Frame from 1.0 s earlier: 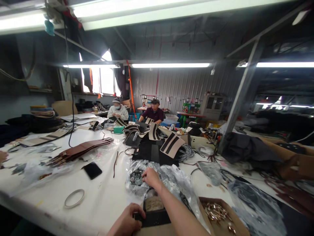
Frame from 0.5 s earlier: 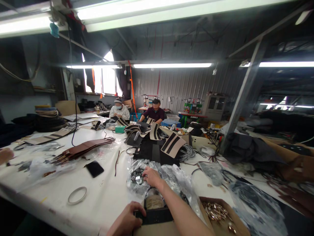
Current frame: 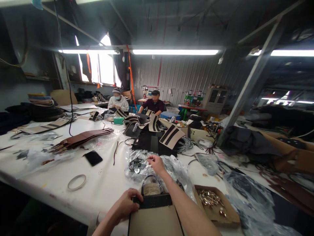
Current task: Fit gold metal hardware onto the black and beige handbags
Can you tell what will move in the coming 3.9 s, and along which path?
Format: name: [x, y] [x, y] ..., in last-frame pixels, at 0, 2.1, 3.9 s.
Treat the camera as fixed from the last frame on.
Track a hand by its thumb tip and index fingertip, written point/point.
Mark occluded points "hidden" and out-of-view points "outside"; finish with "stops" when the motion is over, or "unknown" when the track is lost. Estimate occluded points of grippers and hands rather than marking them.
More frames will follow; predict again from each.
black and beige handbag: [154, 216] [151, 224] [149, 225]
left hand: [135, 212]/[141, 204] [143, 199]/[144, 192] [149, 208]/[150, 200]
right hand: [148, 160]/[147, 161] [161, 218]/[157, 212] [161, 219]/[153, 210]

